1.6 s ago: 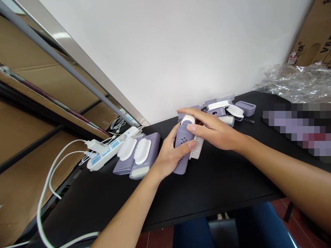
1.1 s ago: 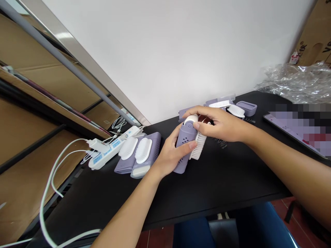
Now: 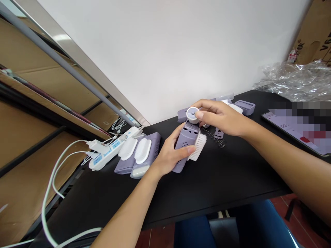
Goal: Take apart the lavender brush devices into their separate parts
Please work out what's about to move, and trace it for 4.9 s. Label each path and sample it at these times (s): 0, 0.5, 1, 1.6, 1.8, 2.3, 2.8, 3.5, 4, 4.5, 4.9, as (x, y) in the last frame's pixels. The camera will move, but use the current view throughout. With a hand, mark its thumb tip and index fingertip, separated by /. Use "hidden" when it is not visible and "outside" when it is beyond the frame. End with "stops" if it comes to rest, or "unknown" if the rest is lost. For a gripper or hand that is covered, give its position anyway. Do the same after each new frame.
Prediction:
lavender perforated brush housing: (185, 145) (182, 142) (150, 131) (138, 132) (139, 133) (142, 133) (145, 133) (157, 138) (158, 134) (156, 137) (157, 137)
clear plastic cap: hidden hidden hidden hidden (194, 131) (188, 138) (189, 135) (190, 133) (192, 130) stops
white ribbed roller: (193, 115) (204, 96) (195, 129) (192, 131) stops
white oval brush head: (198, 146) (195, 140) (161, 122) (149, 121) (150, 122) (151, 121) (154, 122) (161, 125) (159, 122) (154, 131) (155, 133)
lavender end cap: (178, 167) (179, 163) (170, 146) (162, 145) (160, 146) (160, 147) (162, 147) (169, 150) (176, 142) (172, 150) (172, 150)
lavender slotted plate: (191, 128) (186, 121) (133, 118) (117, 119) (119, 120) (123, 120) (127, 120) hidden hidden hidden hidden
left hand: (196, 145)/(193, 123) (191, 141)/(188, 122) (158, 123)/(131, 110) (147, 123)/(119, 114) (148, 123)/(120, 113) (150, 123)/(123, 113) (154, 123)/(128, 113) (141, 117)/(157, 117) unknown
right hand: (190, 114)/(190, 118) (206, 85)/(196, 94) (192, 132)/(190, 123) (183, 134)/(186, 131) (193, 134)/(195, 127) (185, 140)/(186, 130) (190, 138)/(195, 132) (185, 129)/(187, 134) (172, 139)/(174, 147) (169, 149)/(171, 152) (171, 153)/(171, 150)

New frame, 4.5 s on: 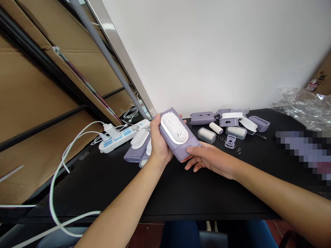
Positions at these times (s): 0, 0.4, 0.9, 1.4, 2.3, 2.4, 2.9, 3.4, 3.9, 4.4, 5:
lavender perforated brush housing: (175, 134) (176, 134) (173, 134) (172, 133) (146, 126) (145, 126) (157, 129) (158, 129) (147, 123) (188, 144) (193, 153)
white oval brush head: (174, 127) (174, 130) (172, 128) (170, 127) (139, 116) (137, 116) (151, 119) (153, 119) (143, 114) (188, 140) (192, 147)
lavender end cap: (187, 149) (187, 149) (186, 149) (185, 148) (188, 148) (188, 149) (188, 149) (189, 147) (199, 134) (225, 106) (226, 112)
metal coil spring: hidden hidden hidden hidden (175, 138) (175, 139) (178, 140) (180, 138) (178, 117) (207, 91) (203, 116)
lavender slotted plate: hidden hidden hidden hidden hidden hidden hidden hidden (166, 114) (192, 78) (186, 117)
left hand: (159, 112)/(178, 115) (157, 113)/(177, 116) (154, 112)/(176, 114) (151, 112)/(174, 114) (122, 110)/(136, 108) (121, 110)/(133, 108) (138, 112)/(151, 111) (141, 112)/(152, 112) (131, 111)/(140, 109) (184, 124)/(185, 123) (176, 115)/(186, 118)
right hand: (184, 148)/(184, 151) (186, 151)/(184, 149) (185, 151)/(182, 148) (184, 149)/(182, 148) (186, 147)/(186, 154) (186, 147)/(186, 154) (185, 149)/(188, 154) (187, 146)/(190, 153) (196, 134)/(197, 138) (219, 108)/(225, 106) (224, 102)/(222, 112)

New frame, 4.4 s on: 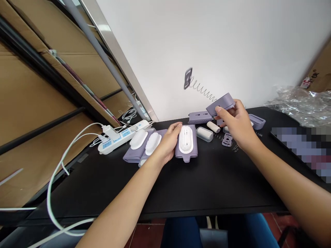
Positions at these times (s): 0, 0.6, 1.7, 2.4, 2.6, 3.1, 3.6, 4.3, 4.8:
lavender perforated brush housing: (186, 143) (192, 152) stops
white oval brush head: (186, 139) (189, 146) stops
lavender end cap: (221, 105) (222, 111) (218, 110) (231, 100) (229, 102) (207, 126) (217, 117) (229, 108) (226, 113)
metal coil spring: (203, 90) (200, 115) (193, 119) (203, 98) (202, 98) (176, 128) (157, 114) (196, 137) (212, 141)
lavender slotted plate: (188, 78) (183, 116) (175, 126) (205, 145) (212, 157) stops
left hand: (182, 124)/(183, 123) (174, 115)/(183, 118) (174, 116)/(180, 123) (195, 129)/(194, 122) (189, 124)/(189, 122) (194, 130)/(194, 125) (172, 115)/(169, 113) (194, 138)/(197, 136) (196, 138)/(200, 130)
right hand: (215, 107)/(221, 105) (220, 101)/(218, 111) (224, 117)/(209, 108) (225, 110)/(225, 94) (223, 111)/(224, 96) (203, 135)/(201, 121) (212, 123)/(213, 111) (226, 107)/(229, 97) (222, 113)/(227, 103)

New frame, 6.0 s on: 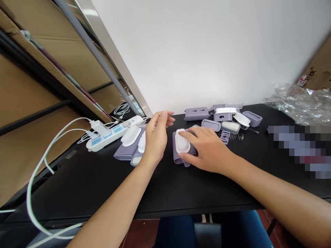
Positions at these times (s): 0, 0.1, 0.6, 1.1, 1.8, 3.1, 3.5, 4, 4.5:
lavender perforated brush housing: (182, 149) (179, 150) (172, 154) (175, 132) (186, 128) (197, 136) (198, 140) (179, 126) (181, 133)
white oval brush head: (182, 141) (180, 142) (173, 146) (186, 124) (201, 118) (206, 120) (207, 122) (195, 123) (195, 136)
left hand: (165, 111)/(174, 114) (164, 111)/(172, 114) (162, 112)/(168, 113) (154, 108)/(161, 108) (174, 111)/(179, 119) (198, 150)/(189, 114) (202, 155)/(191, 117) (189, 138)/(167, 101) (180, 129)/(180, 106)
right hand: (181, 153)/(180, 135) (178, 161)/(176, 139) (184, 166)/(178, 153) (184, 135)/(188, 123) (197, 117)/(190, 117) (200, 117)/(192, 114) (199, 119)/(194, 122) (192, 124)/(188, 129) (185, 145)/(186, 132)

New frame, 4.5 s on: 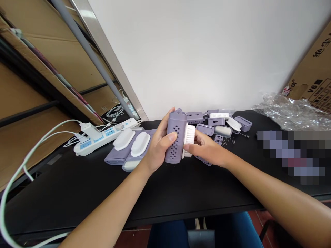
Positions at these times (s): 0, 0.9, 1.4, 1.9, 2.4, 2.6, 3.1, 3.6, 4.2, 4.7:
white oval brush head: (189, 140) (208, 115) (207, 122) stops
lavender brush device with white bristles: (139, 148) (139, 148) (139, 148) (143, 151) (141, 128) (140, 129) (161, 127) (156, 126) (150, 120) (153, 125)
clear plastic cap: (131, 166) (131, 166) (131, 166) (131, 166) (158, 144) (175, 135) (201, 119) (202, 117) (191, 130) (185, 130)
white ribbed roller: (131, 166) (131, 166) (131, 166) (131, 166) (156, 144) (173, 136) (200, 121) (190, 121) (181, 110) (189, 118)
left hand: (175, 133)/(175, 111) (170, 132)/(167, 121) (157, 127)/(153, 123) (161, 136)/(154, 126) (149, 112)/(142, 106) (151, 109)/(147, 113) (159, 109)/(160, 117) (147, 104)/(150, 114) (144, 107)/(147, 112) (152, 108)/(154, 115)
right hand: (179, 149)/(180, 136) (208, 121)/(211, 113) (207, 123)/(208, 119) (208, 120)/(208, 114) (188, 136)/(186, 122) (174, 150)/(177, 122) (194, 126)/(199, 107) (198, 121)/(203, 106) (194, 133)/(194, 125) (191, 131)/(195, 107)

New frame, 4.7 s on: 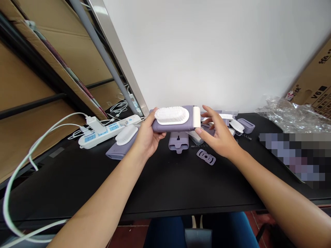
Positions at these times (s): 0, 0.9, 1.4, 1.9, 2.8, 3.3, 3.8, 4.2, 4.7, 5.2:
lavender brush device with white bristles: (173, 119) hidden (169, 121) (163, 115) (162, 115) (163, 120) (186, 117) (187, 117) (183, 124) (182, 127)
white ribbed roller: (197, 117) (198, 131) (199, 131) (198, 129) (188, 154) stops
left hand: (159, 106)/(161, 113) (162, 109)/(162, 106) (155, 108)/(161, 109) (145, 109)/(156, 113) (147, 108)/(156, 113) (160, 106)/(171, 109) (174, 115)/(191, 119) (157, 107)/(174, 116) (158, 106)/(164, 118) (159, 107)/(164, 121)

